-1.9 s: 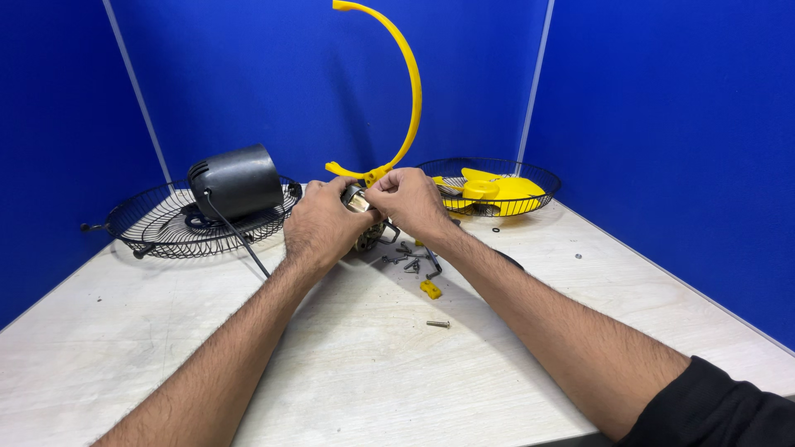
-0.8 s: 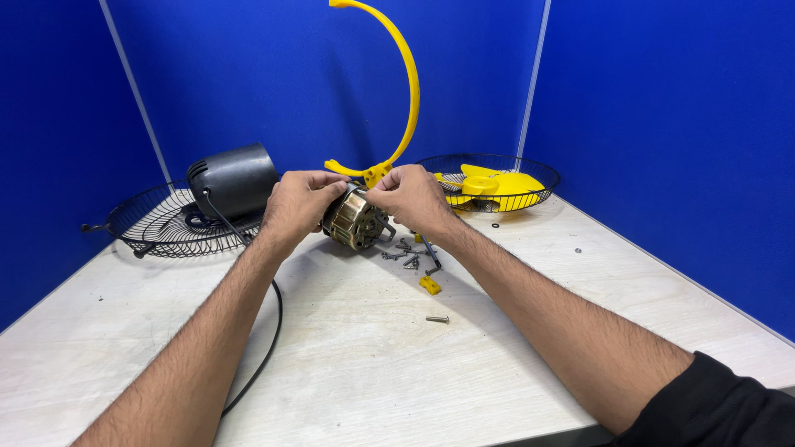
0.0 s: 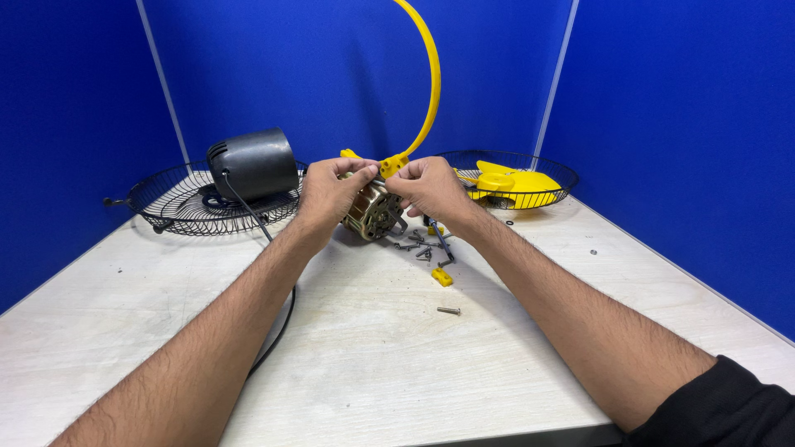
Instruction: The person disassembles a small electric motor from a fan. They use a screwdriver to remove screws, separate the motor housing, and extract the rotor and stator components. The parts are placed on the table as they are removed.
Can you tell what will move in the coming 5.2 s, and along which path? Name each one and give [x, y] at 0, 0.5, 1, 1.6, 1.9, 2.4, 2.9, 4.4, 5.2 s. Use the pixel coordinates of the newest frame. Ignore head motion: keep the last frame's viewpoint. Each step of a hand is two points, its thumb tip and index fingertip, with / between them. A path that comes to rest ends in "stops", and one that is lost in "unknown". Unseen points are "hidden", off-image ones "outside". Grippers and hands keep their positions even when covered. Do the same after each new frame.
electric motor with copper windings and shaft: [371, 210] [375, 213] [377, 210] [377, 212] [378, 213] [381, 212] [376, 209] [388, 182] [392, 177]
left hand: [369, 171]/[374, 170] [381, 175]/[383, 176] [382, 179]/[387, 175] [383, 174]/[386, 175] [386, 171]/[386, 178] [401, 194]/[389, 174] [391, 189]/[365, 164] [402, 182]/[359, 133] [399, 168]/[357, 116]
right hand: [389, 186]/[395, 191] [390, 189]/[401, 194] [430, 218]/[436, 217] [391, 183]/[389, 168] [390, 180]/[391, 171] [413, 200]/[421, 202] [418, 238]/[420, 235] [376, 222]/[407, 143] [384, 220]/[409, 146]

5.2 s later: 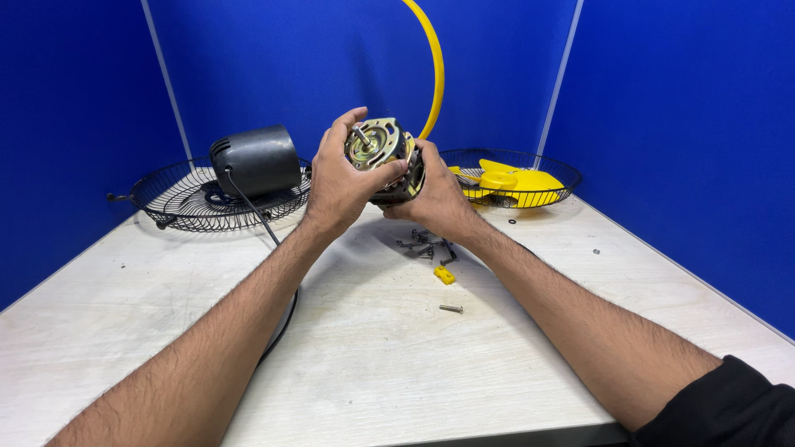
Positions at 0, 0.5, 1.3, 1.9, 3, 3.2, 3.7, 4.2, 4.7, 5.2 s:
electric motor with copper windings and shaft: [395, 175] [395, 176] [404, 168] [409, 164] [400, 176] [397, 177] [390, 179] [390, 191] [389, 195] [388, 198]
brass motor end cover: [374, 145] [366, 140] [322, 140] [332, 187] [337, 229] stops
yellowish star-shaped plastic spacer: hidden hidden [395, 157] hidden [392, 167] [391, 167] [393, 181] [396, 195] [393, 198] [388, 201]
left hand: [402, 166]/[360, 114] [395, 151]/[347, 112] [276, 113]/[329, 126] [329, 185]/[320, 180] [327, 208]/[308, 194] [375, 182]/[361, 163] [389, 176]/[382, 190] [399, 221]/[379, 174] [389, 221]/[380, 174] [381, 221]/[371, 165]
right hand: [386, 218]/[412, 144] [389, 216]/[412, 143] [388, 207]/[422, 148] [392, 198]/[432, 143] [385, 214]/[416, 153] [382, 216]/[414, 156] [377, 222]/[406, 151] [385, 237]/[400, 158] stops

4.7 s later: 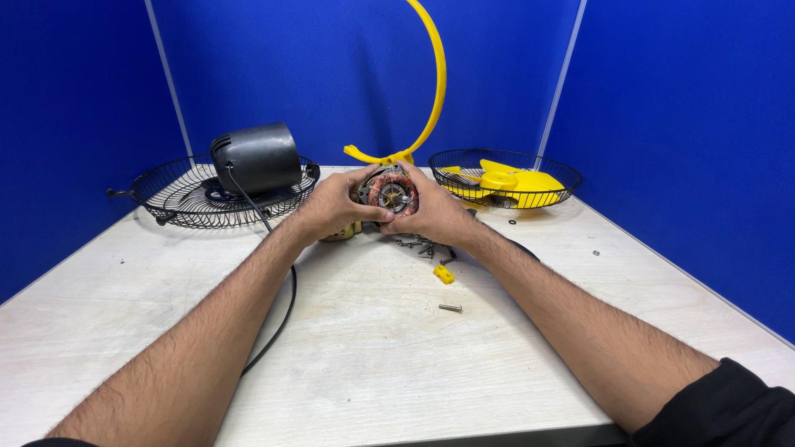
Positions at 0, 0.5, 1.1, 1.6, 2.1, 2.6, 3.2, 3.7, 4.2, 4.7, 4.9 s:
left hand: [389, 220]/[380, 173] [380, 220]/[372, 164] [381, 213]/[370, 163] [377, 194]/[365, 168] [378, 194]/[363, 169] [380, 193]/[366, 167] [381, 194]/[366, 168] [378, 196]/[363, 170] [374, 193]/[362, 168] [377, 194]/[365, 170] [386, 198]/[362, 171]
right hand: [383, 233]/[402, 158] [386, 230]/[401, 159] [387, 227]/[404, 159] [391, 228]/[406, 161] [392, 206]/[407, 188] [393, 205]/[401, 197] [392, 206]/[407, 203] [399, 214]/[413, 188] [412, 211]/[410, 198] [402, 219]/[405, 177] [403, 215]/[408, 192]

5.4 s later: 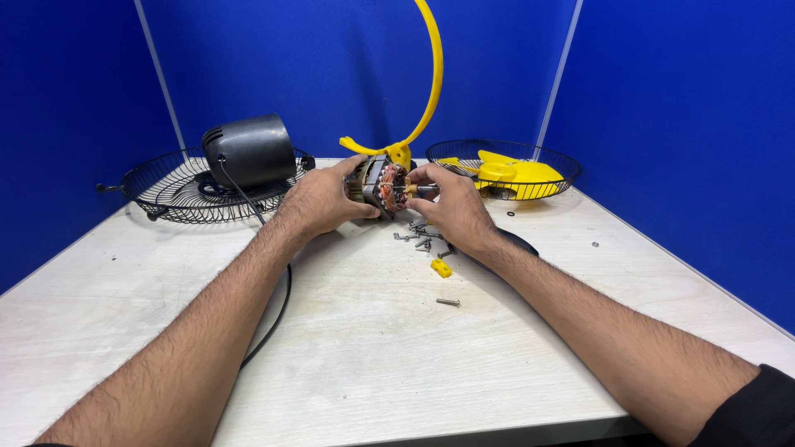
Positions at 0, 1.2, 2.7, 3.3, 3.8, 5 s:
yellowish star-shaped plastic spacer: [409, 189] [414, 189] [411, 189] [425, 187] [419, 188] [423, 194]
left hand: [378, 219]/[358, 160] [388, 219]/[365, 156] [387, 218]/[367, 158] [386, 217]/[366, 157] [402, 201]/[367, 158] [397, 195]/[367, 159]

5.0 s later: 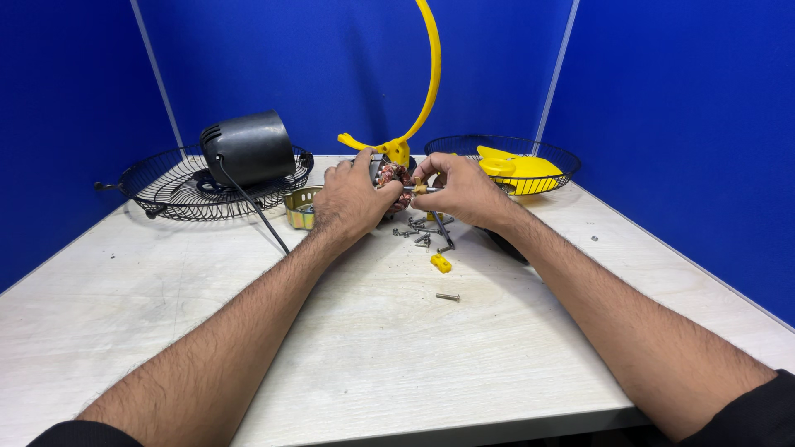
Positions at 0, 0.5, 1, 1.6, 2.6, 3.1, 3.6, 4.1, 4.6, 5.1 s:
yellowish star-shaped plastic spacer: [420, 189] [423, 183] [424, 184] [426, 190] [432, 192] [447, 193] [453, 204] [459, 228] hidden hidden
left hand: [394, 190]/[363, 154] [395, 189]/[362, 156] [395, 189]/[364, 154] [393, 189]/[364, 154] [391, 189]/[363, 153] [391, 190]/[363, 156] [390, 189]/[366, 152] [376, 192]/[363, 159] [389, 217]/[382, 148] [391, 215]/[376, 155]
right hand: [417, 205]/[422, 188] [412, 194]/[423, 188] [417, 193]/[429, 192] [422, 208]/[427, 188] [421, 192]/[431, 193] [436, 181]/[438, 190] [442, 192]/[454, 205] [435, 189]/[449, 201] [396, 210]/[409, 223] [405, 205]/[403, 220]

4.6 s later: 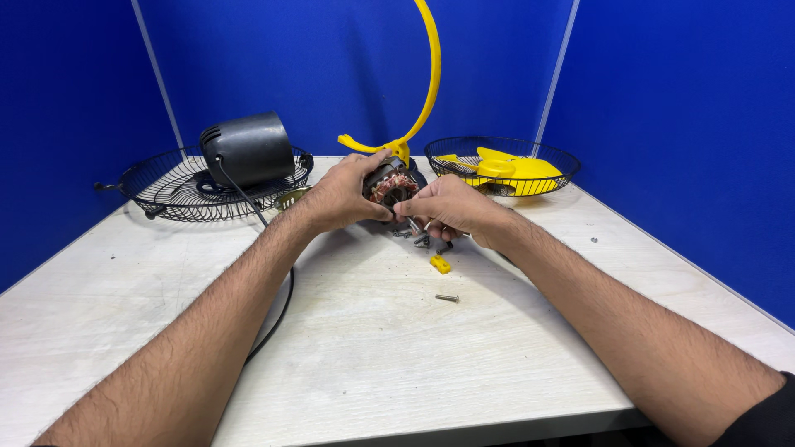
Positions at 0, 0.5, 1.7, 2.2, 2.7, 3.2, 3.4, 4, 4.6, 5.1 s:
left hand: [391, 220]/[384, 150] [392, 217]/[378, 157] [395, 233]/[398, 155] [398, 230]/[399, 154] [402, 226]/[395, 155] [406, 232]/[396, 157] [404, 231]/[398, 158] [403, 230]/[398, 158] [404, 223]/[390, 157] [397, 225]/[372, 152]
right hand: [398, 212]/[411, 225] [406, 207]/[405, 222] [400, 199]/[413, 216] [403, 210]/[409, 229] [403, 199]/[402, 220] [412, 206]/[427, 222] [406, 202]/[418, 226] [409, 204]/[421, 227] [410, 193]/[408, 221] [426, 200]/[441, 218]

